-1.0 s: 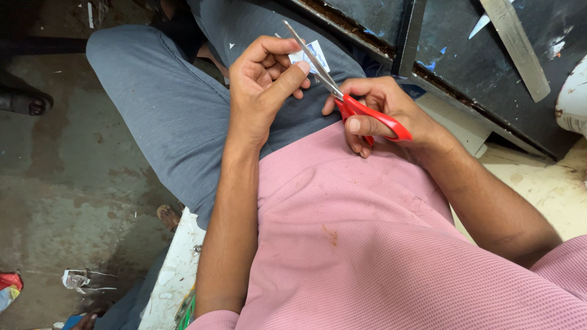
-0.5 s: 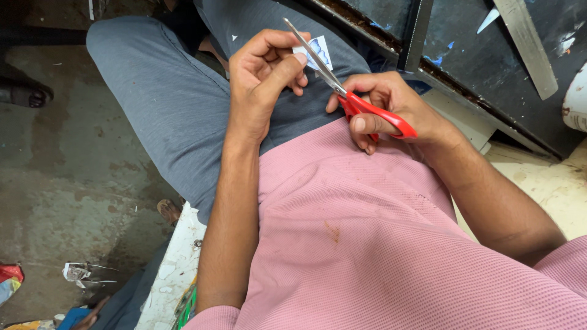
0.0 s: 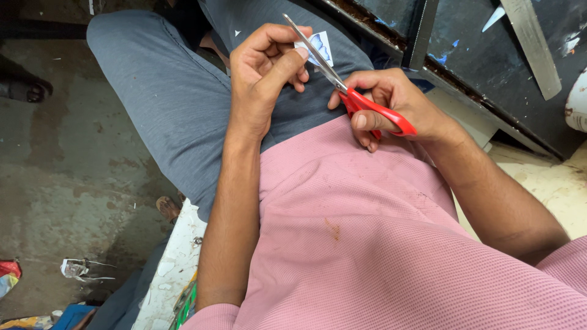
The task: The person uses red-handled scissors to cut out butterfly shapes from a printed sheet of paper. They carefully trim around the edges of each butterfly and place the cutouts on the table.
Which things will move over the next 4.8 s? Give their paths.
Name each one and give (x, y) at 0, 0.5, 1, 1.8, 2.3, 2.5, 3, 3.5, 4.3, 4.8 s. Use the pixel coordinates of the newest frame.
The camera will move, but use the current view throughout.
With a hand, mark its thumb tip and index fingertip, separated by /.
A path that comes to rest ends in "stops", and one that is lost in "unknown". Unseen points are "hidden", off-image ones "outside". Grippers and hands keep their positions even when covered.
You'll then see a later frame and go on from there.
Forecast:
red-handled scissors: (347, 91) (345, 88) (344, 89) (341, 102) (284, 144) (267, 156) (268, 165) (242, 162) (247, 191) (257, 185)
small butterfly-print paper piece: (315, 49) (313, 47) (313, 48) (306, 63) (223, 130) (188, 148) (169, 194) (166, 193) (236, 182) (236, 192)
left hand: (300, 51)/(306, 36) (299, 48)/(305, 32) (300, 49)/(304, 31) (295, 66)/(292, 52) (220, 141)/(201, 131) (185, 163)/(172, 153) (166, 197)/(153, 191) (146, 208)/(135, 192) (224, 192)/(221, 178) (225, 202)/(215, 187)
right hand: (354, 121)/(336, 109) (352, 121)/(336, 108) (351, 122)/(336, 108) (344, 133)/(331, 117) (315, 183)/(280, 151) (304, 202)/(266, 164) (299, 212)/(264, 163) (248, 199)/(248, 165) (266, 217)/(250, 195) (271, 207)/(260, 189)

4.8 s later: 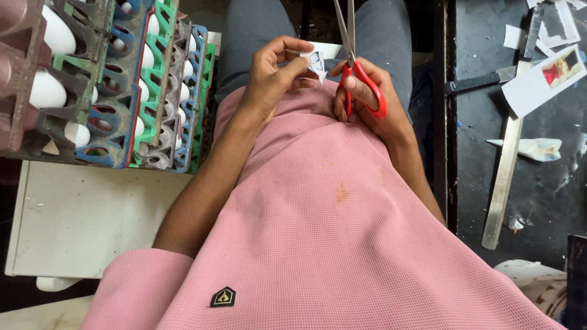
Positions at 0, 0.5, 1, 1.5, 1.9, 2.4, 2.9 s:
red-handled scissors: (352, 62) (355, 66) (363, 65) (346, 78) (341, 72) stops
small butterfly-print paper piece: (316, 64) (310, 60) (315, 44) (318, 42) (321, 31) (313, 28) (315, 22)
left hand: (306, 59)/(310, 48) (303, 56)/(299, 35) (305, 50)/(300, 33) (313, 49)/(308, 30) (320, 46)/(315, 10) (312, 43)/(303, 2) (317, 44)/outside
right hand: (347, 78)/(336, 75) (351, 79)/(338, 76) (372, 89)/(343, 81) (352, 109)/(331, 91) (340, 94)/(324, 85) stops

